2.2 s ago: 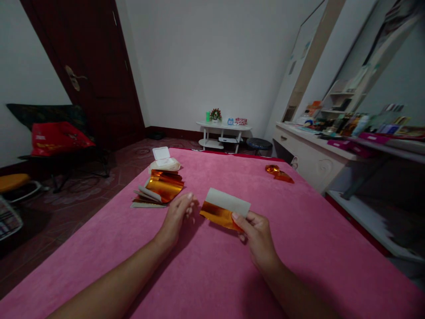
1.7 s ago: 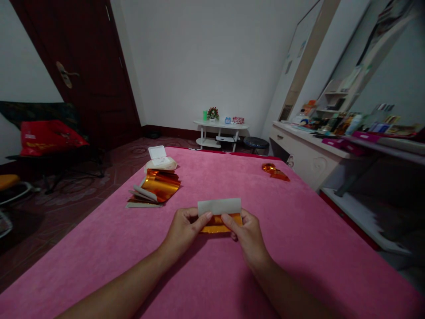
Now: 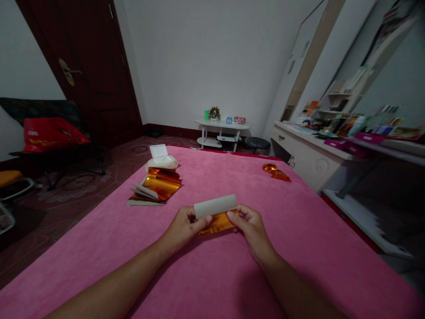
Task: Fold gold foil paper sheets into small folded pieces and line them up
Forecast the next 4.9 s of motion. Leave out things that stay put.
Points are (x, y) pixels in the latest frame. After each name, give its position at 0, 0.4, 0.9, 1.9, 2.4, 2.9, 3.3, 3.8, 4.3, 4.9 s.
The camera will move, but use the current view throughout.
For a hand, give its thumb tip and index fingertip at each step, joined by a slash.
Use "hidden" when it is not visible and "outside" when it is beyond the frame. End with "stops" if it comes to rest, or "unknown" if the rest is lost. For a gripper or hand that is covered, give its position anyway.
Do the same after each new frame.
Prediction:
gold foil paper sheet with grey backing: (216, 214) (217, 216) (219, 208) (221, 206) (219, 203) (218, 211) (223, 209) (214, 206) (221, 209) (217, 208)
left hand: (214, 219)/(219, 216) (214, 220)/(212, 228) (214, 212)/(214, 217) (217, 213)/(218, 218) (209, 205)/(205, 221) (209, 208)/(209, 222) (219, 213)/(223, 219) (210, 206)/(213, 216) (206, 215)/(217, 207) (210, 209)/(208, 202)
right hand: (228, 213)/(227, 215) (234, 208)/(234, 213) (212, 221)/(215, 230) (232, 209)/(229, 218) (229, 210)/(225, 220) (229, 212)/(228, 219) (217, 214)/(220, 234) (237, 204)/(231, 199) (234, 208)/(236, 200) (244, 201)/(234, 202)

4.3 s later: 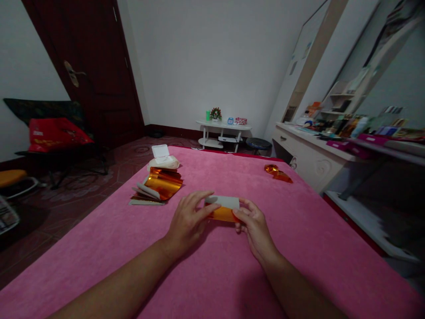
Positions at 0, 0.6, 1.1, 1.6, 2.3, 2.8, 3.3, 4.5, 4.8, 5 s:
gold foil paper sheet with grey backing: (222, 209) (218, 208) (218, 215) (218, 214) (222, 208) (213, 213) (214, 215) (209, 220) stops
left hand: (207, 215)/(218, 208) (211, 209)/(209, 203) (213, 214)/(212, 204) (211, 214)/(212, 206) (210, 209)/(210, 217) (203, 211)/(195, 222) (213, 226)/(218, 222) (215, 240)/(218, 239) (217, 239)/(216, 242) (217, 235)/(218, 240)
right hand: (235, 208)/(237, 200) (245, 202)/(235, 203) (234, 209)/(233, 200) (235, 209)/(230, 206) (236, 207)/(233, 212) (237, 214)/(236, 204) (240, 222)/(227, 212) (228, 228)/(226, 230) stops

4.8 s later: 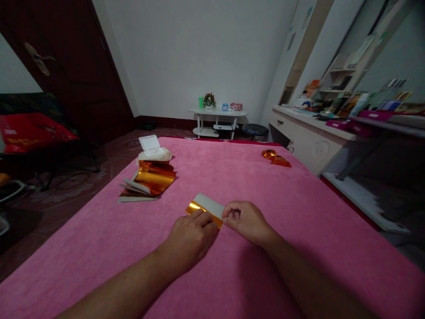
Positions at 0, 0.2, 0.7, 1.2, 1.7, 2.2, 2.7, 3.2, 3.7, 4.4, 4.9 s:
left hand: (215, 232)/(214, 234) (214, 227)/(216, 232) (214, 225)/(217, 227) (215, 224)/(219, 227) (212, 221)/(212, 226) (212, 219)/(212, 224) (212, 219)/(210, 225) (213, 219)/(208, 227) (210, 219)/(206, 224) (210, 219)/(206, 223) (209, 218)/(204, 218)

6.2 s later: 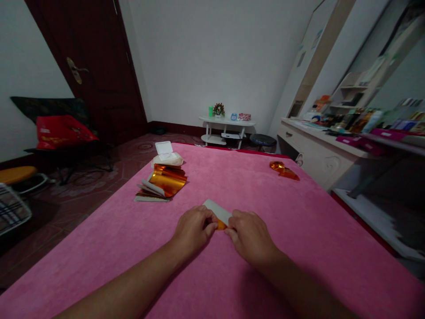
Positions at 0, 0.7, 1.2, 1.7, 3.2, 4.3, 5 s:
gold foil paper sheet with grey backing: (216, 214) (217, 214) (216, 213) (217, 211) (223, 228) stops
left hand: (215, 226)/(215, 226) (223, 225)/(216, 223) (217, 223)/(216, 225) (221, 229)/(221, 229) (215, 245)/(221, 240) (216, 238)/(221, 241) (216, 241)/(221, 239)
right hand: (230, 228)/(231, 233) (232, 228)/(233, 234) (233, 227)/(230, 226) (229, 225)/(227, 229) (241, 240)/(222, 234) (246, 248)/(223, 234) (244, 248)/(220, 239)

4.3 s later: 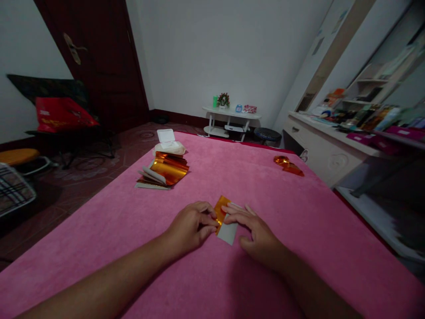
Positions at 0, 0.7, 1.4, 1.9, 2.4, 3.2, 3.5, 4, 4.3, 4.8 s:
right hand: (247, 239)/(224, 224) (244, 239)/(221, 229) (228, 226)/(225, 229) (229, 225)/(227, 229) (228, 226)/(229, 230) (229, 227)/(229, 232) (231, 226)/(229, 231) (234, 221)/(220, 217) (240, 226)/(226, 221) (230, 225)/(230, 228)

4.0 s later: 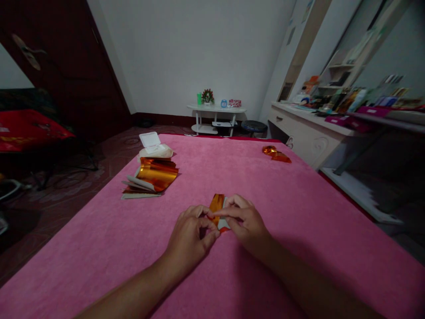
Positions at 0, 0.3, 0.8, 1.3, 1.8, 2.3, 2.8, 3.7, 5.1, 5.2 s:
gold foil paper sheet with grey backing: (220, 211) (222, 213) (221, 212) (221, 212) (220, 212) (220, 212) (220, 212) (216, 215) (211, 216) (212, 216)
left hand: (217, 231)/(219, 235) (215, 231)/(219, 236) (216, 233)/(217, 237) (217, 234)/(216, 225) (211, 228)/(221, 228) (214, 231)/(223, 232) (217, 236)/(222, 234) (210, 228)/(214, 231) (213, 233)/(217, 236) (213, 232)/(217, 235)
right hand: (229, 217)/(214, 216) (235, 221)/(221, 219) (226, 221)/(226, 225) (225, 223)/(226, 225) (225, 222)/(227, 226) (225, 222)/(226, 226) (225, 220)/(224, 224) (226, 226)/(221, 229) (237, 240)/(219, 244) (237, 240)/(219, 244)

